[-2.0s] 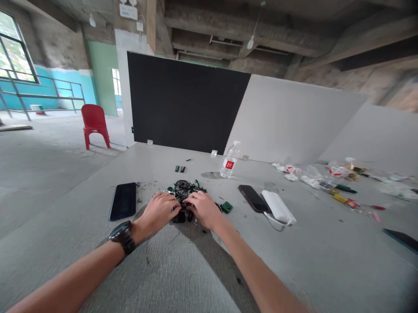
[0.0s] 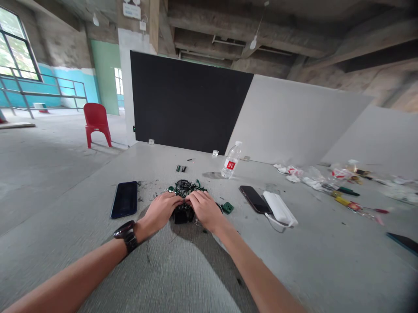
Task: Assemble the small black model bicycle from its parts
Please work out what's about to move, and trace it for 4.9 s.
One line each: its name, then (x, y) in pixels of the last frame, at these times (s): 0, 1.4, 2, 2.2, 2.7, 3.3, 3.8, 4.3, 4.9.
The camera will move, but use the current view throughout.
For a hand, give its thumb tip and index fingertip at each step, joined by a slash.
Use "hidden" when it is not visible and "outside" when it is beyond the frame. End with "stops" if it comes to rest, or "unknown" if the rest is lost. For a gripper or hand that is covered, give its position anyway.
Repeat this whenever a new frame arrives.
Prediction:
small black plastic basket: (182, 217) (182, 217) (193, 208) (196, 206) (196, 204) (195, 208) hidden hidden hidden
left hand: (181, 202)/(184, 205) (179, 209)/(177, 206) (177, 208)/(181, 207) (181, 206)/(184, 202) (178, 205)/(178, 201) (175, 203)/(177, 201) (180, 211)/(183, 201) (178, 202)/(183, 197) (180, 202)/(181, 195)
right hand: (190, 202)/(186, 203) (186, 205)/(186, 200) (186, 210)/(187, 204) (192, 207)/(192, 203) (192, 204)/(192, 201) (187, 212)/(190, 206) (187, 208)/(186, 205) (189, 203)/(186, 201) (194, 198)/(193, 193)

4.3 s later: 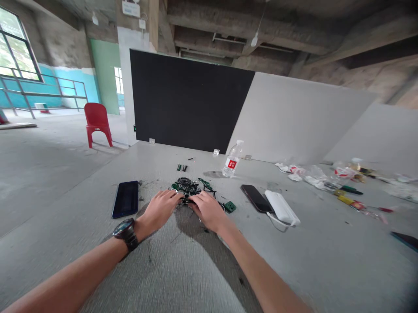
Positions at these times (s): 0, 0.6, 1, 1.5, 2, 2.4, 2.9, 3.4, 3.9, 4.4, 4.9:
black triangular bicycle frame: hidden hidden hidden (202, 189) (202, 189) (202, 189) (204, 188) (201, 185) (192, 192) (188, 201) (189, 208)
black spoked model wheel: hidden (192, 198) (194, 197) (217, 205) (215, 206) (215, 206) (215, 206) (215, 206) hidden hidden hidden
left hand: (179, 201)/(184, 197) (181, 202)/(182, 195) (181, 204)/(183, 199) (181, 205)/(182, 198) (180, 204)/(182, 198) (180, 204)/(183, 198) (181, 204)/(183, 199) (185, 204)/(187, 190) (184, 198)/(183, 184) (192, 211)/(190, 201) (192, 226)/(194, 189)
right hand: (190, 203)/(187, 201) (195, 198)/(194, 192) (196, 197)/(195, 192) (220, 194)/(216, 191) (212, 197)/(210, 195) (210, 197)/(208, 194) (211, 195)/(209, 193) (205, 191)/(202, 190) (195, 193)/(193, 195) (197, 192)/(194, 192) (196, 195)/(190, 195)

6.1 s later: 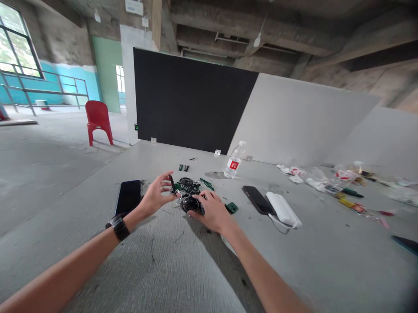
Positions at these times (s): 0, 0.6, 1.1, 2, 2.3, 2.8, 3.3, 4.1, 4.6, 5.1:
black triangular bicycle frame: (172, 184) (171, 183) (169, 180) (174, 196) (177, 199) stops
left hand: (180, 193)/(174, 173) (177, 190)/(173, 173) (175, 188)/(171, 171) (187, 207)/(180, 193) (188, 210)/(184, 194) (190, 210)/(185, 193) (190, 209)/(185, 194) (190, 211)/(187, 196) (190, 209)/(188, 198) (187, 207)/(185, 199)
right hand: (189, 211)/(193, 196) (189, 195)/(190, 194) (179, 193)/(181, 193) (201, 190)/(197, 189) (200, 194)/(195, 191) (195, 199)/(189, 190) (194, 199)/(189, 191) (195, 200)/(188, 192) (194, 201)/(186, 192) (191, 204)/(185, 196)

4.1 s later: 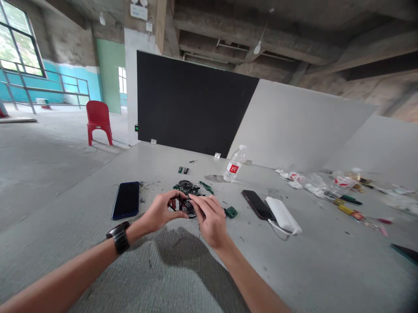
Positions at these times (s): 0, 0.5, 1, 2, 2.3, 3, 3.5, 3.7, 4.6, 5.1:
left hand: (189, 215)/(186, 199) (190, 213)/(188, 202) (187, 211)/(185, 202) (185, 210)/(187, 203) (186, 209)/(188, 202) (184, 208)/(186, 203) (184, 209)/(186, 201) (180, 206)/(186, 201) (172, 207)/(181, 199) (172, 211)/(183, 204)
right hand: (195, 203)/(188, 195) (194, 204)/(186, 196) (191, 207)/(184, 199) (188, 210)/(185, 206) (189, 208)/(186, 206) (189, 209)/(186, 204) (187, 209)/(186, 203) (192, 207)/(188, 207) (189, 207)/(193, 192) (184, 210)/(183, 203)

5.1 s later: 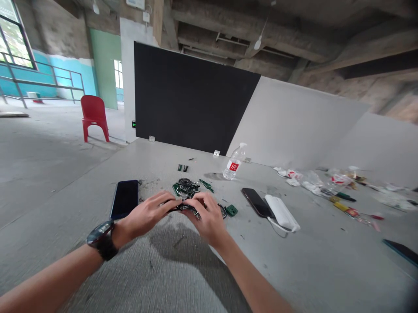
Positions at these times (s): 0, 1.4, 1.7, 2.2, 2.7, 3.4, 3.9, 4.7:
black triangular bicycle frame: (178, 207) (168, 197) (172, 199) (165, 193) (166, 195) (173, 202) (179, 218) (178, 226)
left hand: (173, 211)/(184, 203) (163, 197)/(175, 193) (166, 201)/(176, 196) (167, 194)/(173, 189) (168, 197)/(174, 192) (175, 204)/(179, 199) (181, 221)/(186, 217) (196, 210)/(198, 209)
right hand: (186, 209)/(184, 202) (203, 211)/(202, 208) (210, 213)/(206, 210) (204, 213)/(201, 214) (208, 221)/(209, 221) (206, 204)/(205, 211) (209, 201)/(208, 206) (203, 199)/(201, 206)

